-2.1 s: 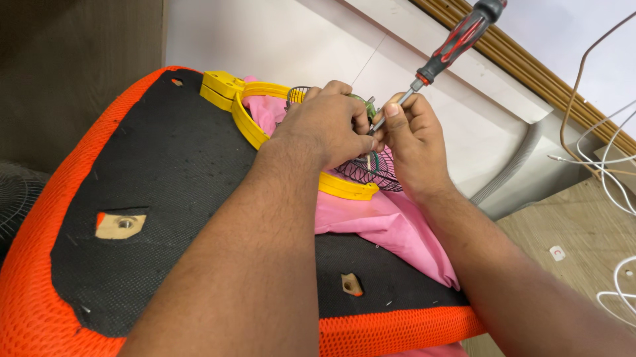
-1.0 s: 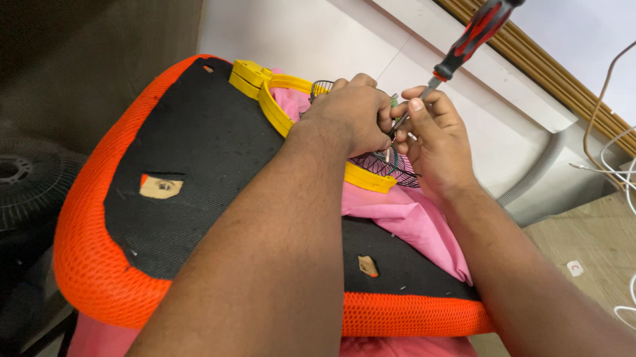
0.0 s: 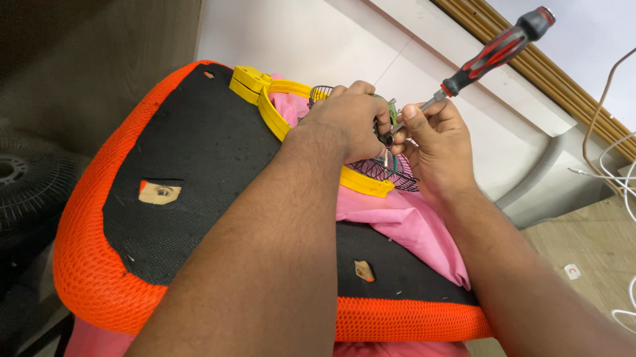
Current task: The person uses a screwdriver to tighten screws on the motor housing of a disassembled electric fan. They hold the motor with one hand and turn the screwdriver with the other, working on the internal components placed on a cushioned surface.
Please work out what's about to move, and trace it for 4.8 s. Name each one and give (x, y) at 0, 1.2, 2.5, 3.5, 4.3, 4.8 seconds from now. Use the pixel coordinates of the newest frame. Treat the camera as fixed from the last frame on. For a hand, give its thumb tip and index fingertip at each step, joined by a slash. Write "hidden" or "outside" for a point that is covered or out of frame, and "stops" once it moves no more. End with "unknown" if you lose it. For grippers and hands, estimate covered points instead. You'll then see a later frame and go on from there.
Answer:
left hand: (377, 156)/(380, 135) (372, 149)/(379, 137) (378, 145)/(381, 137) (385, 141)/(381, 138) (382, 145)/(379, 139) (381, 158)/(380, 141)
right hand: (412, 108)/(416, 113) (417, 104)/(416, 105) (424, 109)/(409, 98) (419, 110)/(409, 101) (416, 106)/(408, 115) (419, 104)/(414, 111)

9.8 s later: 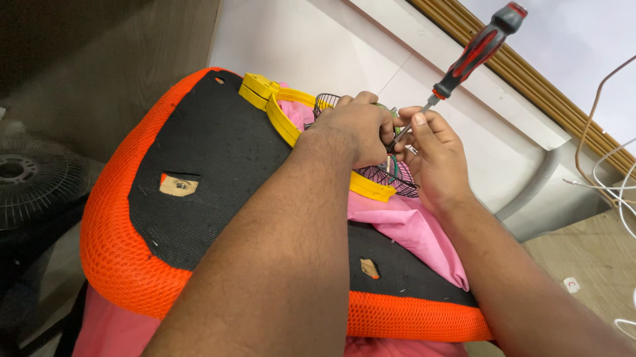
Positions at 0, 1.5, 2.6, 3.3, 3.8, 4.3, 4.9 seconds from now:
red and black screwdriver: (450, 81) (457, 90) (453, 89) (462, 92) (459, 91) (453, 86) (459, 95)
right hand: (418, 120)/(407, 120) (420, 120)/(411, 122) (408, 120)/(409, 130) (411, 123)/(411, 127) (408, 127)/(406, 128) (411, 127)/(403, 127) (419, 125)/(409, 123)

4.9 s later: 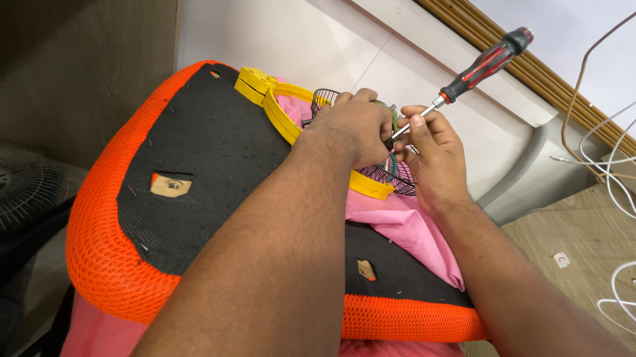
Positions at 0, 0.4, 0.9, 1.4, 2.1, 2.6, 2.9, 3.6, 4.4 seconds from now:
red and black screwdriver: (457, 88) (461, 89) (456, 84) (454, 80) (459, 78) (447, 70) (423, 65) (436, 69) (451, 81)
left hand: (378, 153)/(381, 144) (377, 152)/(381, 144) (379, 152)/(379, 143) (379, 151)/(380, 143) (378, 148)/(382, 140) (395, 155)/(381, 137) (394, 145)/(386, 132) (389, 152)/(385, 137) (387, 154)/(387, 137)
right hand: (417, 119)/(407, 117) (411, 119)/(408, 122) (412, 119)/(400, 121) (413, 119)/(401, 117) (415, 114)/(409, 116) (414, 108)/(400, 108) (402, 101)/(398, 107) (407, 111)/(410, 111) (417, 112)/(415, 113)

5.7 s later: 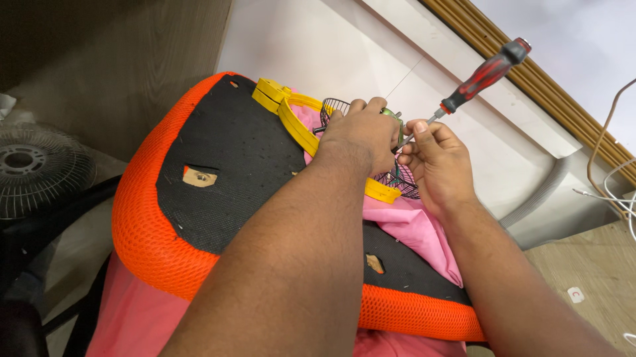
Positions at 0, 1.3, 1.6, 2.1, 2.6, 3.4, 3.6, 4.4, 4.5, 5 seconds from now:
red and black screwdriver: (457, 98) (455, 93) (454, 95) (455, 99) (455, 100) (452, 102) (450, 105) (458, 113) (462, 112) (468, 109)
right hand: (422, 126)/(412, 128) (420, 127)/(412, 127) (419, 125)/(411, 123) (421, 127)/(412, 120) (419, 129)/(410, 127) (413, 126)/(412, 131) (417, 128)/(409, 131) (430, 128)/(426, 134) stops

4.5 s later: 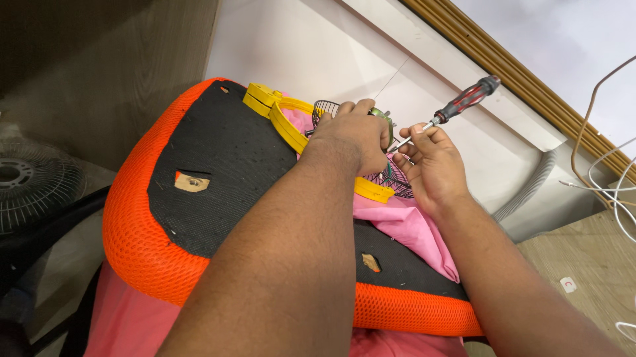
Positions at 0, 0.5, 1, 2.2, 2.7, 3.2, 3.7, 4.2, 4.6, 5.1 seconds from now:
red and black screwdriver: (448, 111) (454, 107) (451, 102) (446, 98) (439, 94) (449, 105) (450, 106) (448, 105) (448, 109) (445, 104)
right hand: (418, 127)/(416, 131) (421, 124)/(413, 130) (415, 123)/(407, 128) (408, 125)/(397, 125) (405, 126)/(396, 128) (413, 126)/(405, 127) (413, 126)/(400, 123) (413, 127)/(397, 126) (408, 125)/(404, 131) (409, 126)/(400, 127)

